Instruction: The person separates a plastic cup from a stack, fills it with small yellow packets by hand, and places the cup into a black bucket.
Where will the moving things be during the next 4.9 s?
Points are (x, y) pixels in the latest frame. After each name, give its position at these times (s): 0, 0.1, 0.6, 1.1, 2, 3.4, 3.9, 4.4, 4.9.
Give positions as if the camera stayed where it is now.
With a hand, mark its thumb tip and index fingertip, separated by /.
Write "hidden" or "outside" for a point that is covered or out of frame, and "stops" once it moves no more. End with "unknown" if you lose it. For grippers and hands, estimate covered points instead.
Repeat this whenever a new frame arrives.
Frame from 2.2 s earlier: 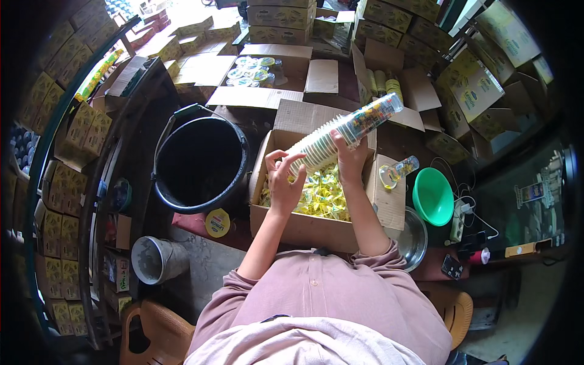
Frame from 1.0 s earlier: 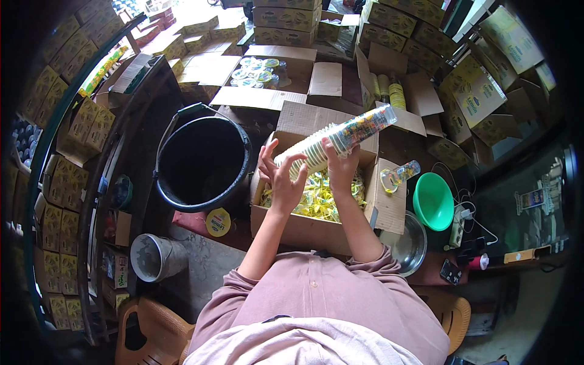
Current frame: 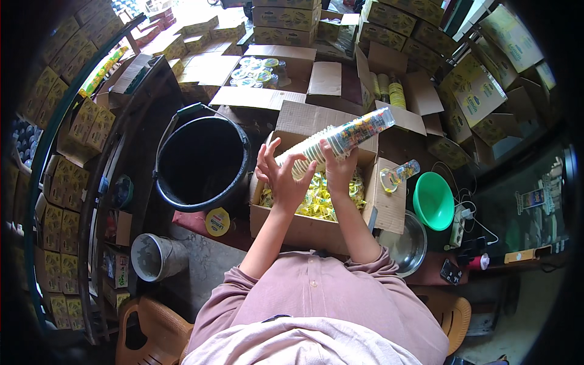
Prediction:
tall stack of printed plastic cups: (336, 141) (336, 141) (336, 142) (336, 142) (336, 144) (336, 149) (336, 149) (341, 146) (361, 111)
left hand: (312, 165)/(303, 161) (312, 165)/(303, 161) (314, 165)/(309, 159) (313, 166)/(313, 160) (323, 163)/(313, 160) (324, 167)/(327, 156) (326, 169)/(330, 159) (278, 159)/(276, 148) (285, 151)/(269, 143)
right hand: (323, 142)/(342, 134) (323, 142)/(343, 134) (322, 143)/(341, 136) (321, 143)/(339, 136) (331, 145)/(343, 141) (336, 148)/(345, 145) (344, 151)/(345, 143) (351, 141)/(355, 132) (368, 106)/(371, 106)

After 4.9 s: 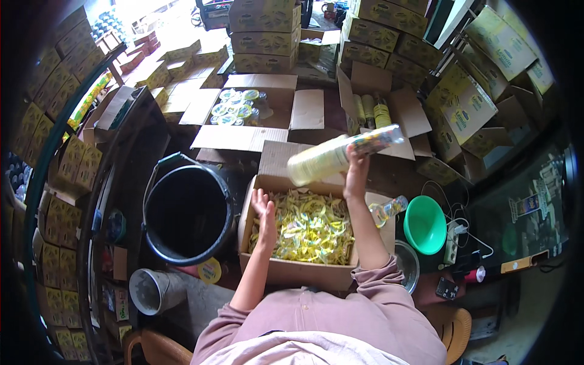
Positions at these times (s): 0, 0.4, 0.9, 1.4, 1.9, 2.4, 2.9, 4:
tall stack of printed plastic cups: (345, 153) (336, 126) stops
clear plastic cup with yellow rim: (389, 210) (389, 210) (389, 210) (386, 208) (301, 221) (272, 235) (280, 242) (301, 234)
small flat metal blade: (361, 261) (361, 261) (361, 261) (361, 261) (363, 261) (343, 261) (324, 267) (336, 243)
left hand: (268, 202)/(253, 189) (255, 207)/(250, 196) (294, 214)/(286, 196) (381, 220)/(381, 199) (307, 222)/(302, 214) (300, 239)/(283, 212) (309, 236)/(288, 213) (325, 237)/(305, 215)
right hand: (351, 147)/(356, 143) (328, 131)/(343, 123) (336, 166)/(353, 151) (387, 288)/(389, 285) (356, 266)/(363, 266) (344, 258)/(347, 257) (326, 258)/(331, 258) (337, 246)/(341, 245)

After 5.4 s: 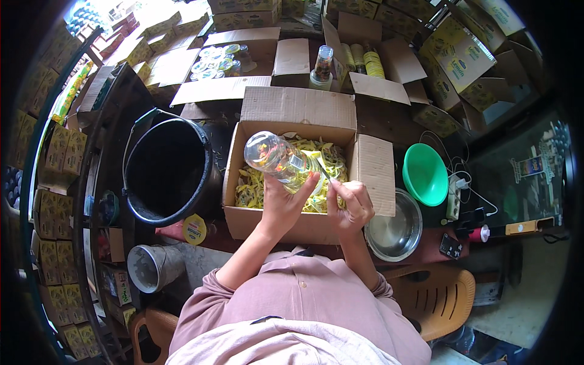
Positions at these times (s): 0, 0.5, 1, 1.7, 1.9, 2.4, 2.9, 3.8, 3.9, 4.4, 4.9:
clear plastic cup with yellow rim: (282, 162) (284, 162) (286, 163) (314, 177) (322, 187) (317, 194) (317, 171) (315, 179) stops
small flat metal blade: (324, 171) (324, 172) (344, 170) (340, 171) (347, 172) (355, 155) (357, 172) (346, 171) stops
left hand: (316, 177)/(296, 159) (315, 179)/(293, 156) (322, 182)/(308, 160) (306, 168)/(301, 152) (320, 185)/(318, 159) (322, 214)/(320, 174) (325, 192)/(313, 157) (326, 200)/(306, 163) (325, 200)/(307, 164) (324, 202)/(300, 162) (323, 207)/(300, 161)
right hand: (332, 186)/(333, 181) (334, 184)/(334, 180) (345, 183)/(350, 179) (338, 190)/(344, 179) (348, 185)/(350, 177) (354, 168)/(354, 160) (352, 186)/(359, 182) (343, 187)/(348, 180) stops

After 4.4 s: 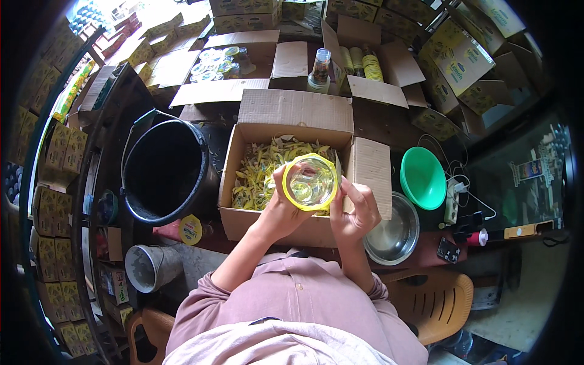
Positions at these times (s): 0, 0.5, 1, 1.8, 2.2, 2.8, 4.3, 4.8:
clear plastic cup with yellow rim: (309, 182) (310, 184) (316, 191) (316, 189) (317, 191) (320, 200) (317, 196) (313, 188)
small flat metal blade: (339, 171) (339, 171) (340, 169) (341, 177) (341, 174) (339, 172) (343, 170) (346, 182)
left hand: (319, 204)/(294, 164) (318, 209)/(295, 162) (316, 217)/(305, 165) (318, 214)/(298, 161) (317, 217)/(297, 161) (317, 228)/(310, 168) (318, 219)/(316, 170) (319, 214)/(309, 164)
right hand: (338, 189)/(343, 179) (339, 189)/(343, 179) (343, 188)/(346, 180) (343, 192)/(346, 187) (344, 190)/(346, 184) (341, 190)/(345, 179) (342, 191)/(349, 180) (342, 200)/(349, 192)

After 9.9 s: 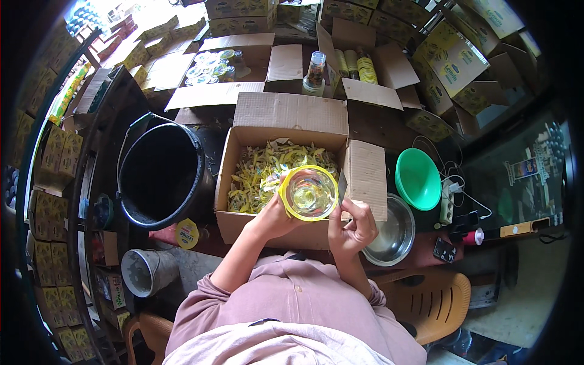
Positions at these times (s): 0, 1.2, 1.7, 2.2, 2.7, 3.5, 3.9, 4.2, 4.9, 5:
small flat metal blade: (342, 186) (342, 185) (346, 183) (337, 176) (336, 181) (345, 168) (342, 180) (345, 174) (342, 178) (341, 178)
left hand: (317, 216)/(310, 175) (320, 223)/(314, 179) (321, 223)/(318, 180) (318, 204)/(313, 165) (323, 204)/(311, 166) (325, 211)/(316, 169) (325, 209)/(314, 167) (322, 216)/(318, 174) (319, 213)/(314, 171) (318, 213)/(314, 171)
right hand: (336, 203)/(344, 199) (336, 204)/(343, 198) (340, 200)/(348, 196) (337, 195)/(341, 189) (333, 200)/(339, 194) (343, 186)/(349, 180) (340, 199)/(345, 194) (344, 193)/(349, 187) (339, 198)/(344, 193) (339, 197)/(343, 192)

